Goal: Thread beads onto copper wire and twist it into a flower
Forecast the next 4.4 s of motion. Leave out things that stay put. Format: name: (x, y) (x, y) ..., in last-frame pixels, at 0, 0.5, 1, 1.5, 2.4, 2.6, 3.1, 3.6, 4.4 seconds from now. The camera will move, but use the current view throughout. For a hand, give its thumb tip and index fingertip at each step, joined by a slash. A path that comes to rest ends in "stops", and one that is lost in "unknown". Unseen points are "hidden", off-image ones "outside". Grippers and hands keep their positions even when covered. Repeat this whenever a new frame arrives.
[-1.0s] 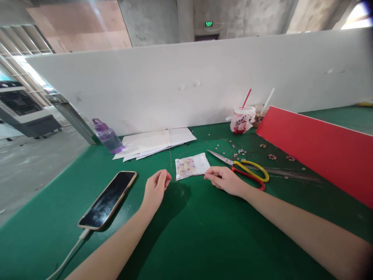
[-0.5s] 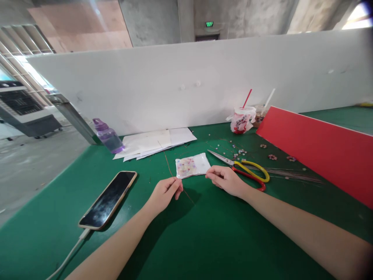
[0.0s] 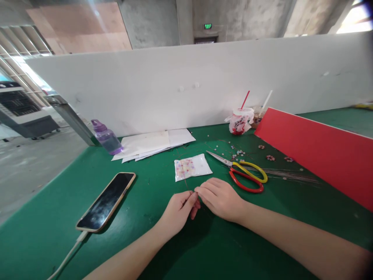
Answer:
left hand: (197, 194)/(198, 209) (195, 192)/(200, 207) (197, 193)/(196, 209) (196, 192)/(196, 209) (198, 197)/(194, 216) (197, 197)/(192, 218) (198, 197)/(190, 217) (197, 195)/(189, 216) (199, 197)/(192, 213)
right hand: (202, 196)/(197, 193) (202, 198)/(200, 196) (204, 200)/(200, 199) (203, 199)/(199, 198) (204, 203)/(200, 204) (204, 204)/(200, 205) (198, 205)/(204, 204) (200, 203)/(206, 201) (200, 205)/(207, 202)

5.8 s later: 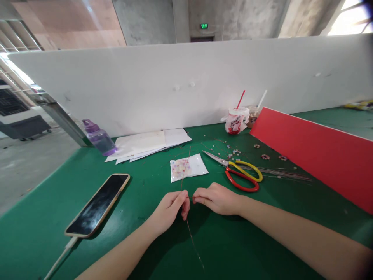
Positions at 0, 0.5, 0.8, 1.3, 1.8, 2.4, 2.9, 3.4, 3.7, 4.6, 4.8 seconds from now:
thin copper wire: (186, 194) (184, 196) (185, 197) (185, 194) (186, 194) (184, 191) (182, 189) (183, 188) (184, 188) (178, 184) (178, 184)
small pale purple bead: hidden hidden hidden hidden hidden hidden hidden hidden (235, 151) (215, 152) (208, 159)
left hand: (187, 190)/(188, 213) (188, 191)/(191, 216) (188, 193)/(193, 217) (187, 191)/(184, 208) (189, 193)/(187, 210) (187, 190)/(185, 204) (183, 187)/(182, 202) (184, 186)/(183, 200) (184, 186)/(183, 201) (179, 182)/(179, 196) (178, 181)/(178, 195)
right hand: (197, 201)/(195, 201) (199, 199)/(193, 197) (198, 203)/(194, 203) (198, 199)/(192, 199) (198, 198)/(193, 199) (200, 189)/(198, 188) (205, 186)/(201, 179) (238, 150)/(235, 151) (239, 151)/(238, 152) (218, 155)/(217, 151) (213, 160)/(210, 157)

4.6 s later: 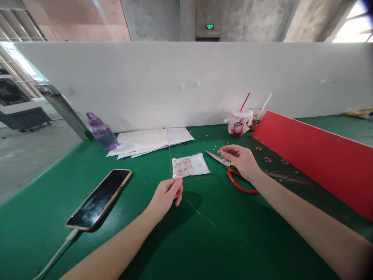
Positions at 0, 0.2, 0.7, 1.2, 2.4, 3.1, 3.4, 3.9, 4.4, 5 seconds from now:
thin copper wire: (181, 182) (181, 182) (179, 181) (174, 176) (176, 177) stops
small pale purple bead: (219, 152) (212, 158) (214, 159) (214, 163) (209, 169) stops
left hand: (182, 180)/(181, 194) (182, 179)/(181, 193) (180, 178)/(179, 192) (174, 174)/(172, 188) (175, 175)/(173, 189) stops
right hand: (223, 155)/(221, 151) (217, 160)/(214, 156) (220, 157)/(216, 159) (216, 163)/(213, 166) (214, 169)/(209, 167) (214, 170)/(210, 167) (214, 169)/(210, 168) (214, 170)/(210, 168) stops

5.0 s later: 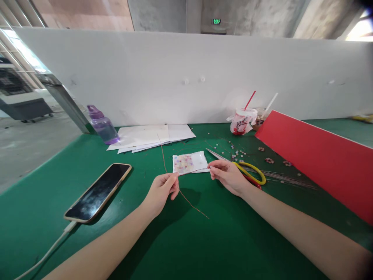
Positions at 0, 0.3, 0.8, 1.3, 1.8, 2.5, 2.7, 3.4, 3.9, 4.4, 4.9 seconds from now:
small pale purple bead: (209, 167) (208, 169) (208, 170) (207, 173) (207, 175) (208, 170) (208, 171) (206, 173) stops
left hand: (178, 174)/(175, 188) (177, 173)/(175, 187) (178, 174)/(175, 187) (178, 174)/(176, 187) (180, 176)/(177, 189) (177, 173)/(173, 187) (178, 174)/(175, 187) (179, 175)/(177, 189) (183, 178)/(181, 192) (183, 178)/(181, 193) (181, 176)/(179, 191)
right hand: (212, 170)/(210, 167) (211, 171)/(209, 168) (210, 174)/(209, 171) (209, 177)/(208, 174) (209, 179)/(208, 177) (212, 172)/(208, 168) (211, 174)/(209, 171) (211, 176)/(206, 174) (210, 176)/(208, 176) (210, 178)/(206, 176) (209, 177)/(207, 167)

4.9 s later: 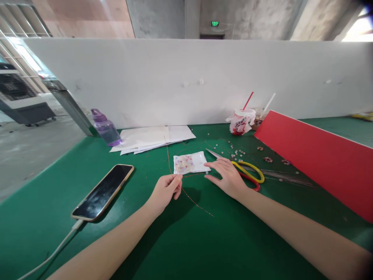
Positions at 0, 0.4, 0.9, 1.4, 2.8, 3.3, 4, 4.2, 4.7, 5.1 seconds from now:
thin copper wire: (182, 177) (183, 178) (185, 180) (184, 179) (190, 184) (191, 185) (189, 183) (189, 182) (190, 184) (187, 182)
small pale purple bead: (205, 174) (206, 172) (206, 174) (204, 177) (203, 184) (202, 184) (204, 181) stops
left hand: (182, 176)/(180, 189) (182, 177)/(180, 191) (184, 179)/(181, 193) (183, 178)/(181, 191) (190, 184)/(185, 198) (191, 183)/(185, 198) (189, 182)/(184, 196) (189, 182)/(184, 196) (190, 184)/(185, 198) (187, 180)/(184, 195)
right hand: (208, 176)/(206, 166) (210, 175)/(206, 173) (209, 176)/(208, 177) (207, 180)/(206, 177) (206, 185)/(207, 185) (206, 186)/(205, 184) (208, 181)/(206, 182) (207, 182)/(205, 182) (207, 183)/(202, 180) (207, 181)/(206, 181)

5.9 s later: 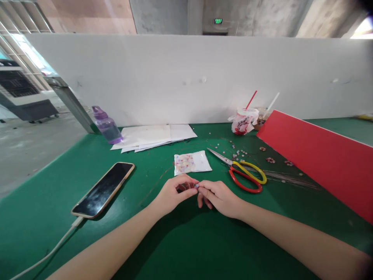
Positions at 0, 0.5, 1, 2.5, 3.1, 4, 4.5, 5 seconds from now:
thin copper wire: (189, 187) (191, 189) (192, 190) (204, 197) (187, 197) (192, 194) (194, 187) (191, 189)
small pale purple bead: (197, 186) (196, 189) (197, 191) (204, 177) hidden hidden hidden (194, 187)
left hand: (196, 190)/(199, 185) (196, 192)/(196, 191) (193, 190)/(192, 190) (199, 197)/(197, 181) (201, 197)/(192, 205) (196, 194)/(188, 207) (190, 184)/(183, 197) (199, 191)/(194, 199)
right hand: (201, 189)/(199, 199) (200, 195)/(199, 204) (202, 196)/(200, 205) (207, 181)/(204, 191) (200, 200)/(202, 204) (200, 201)/(209, 205) (207, 192)/(215, 194) (202, 191)/(198, 188)

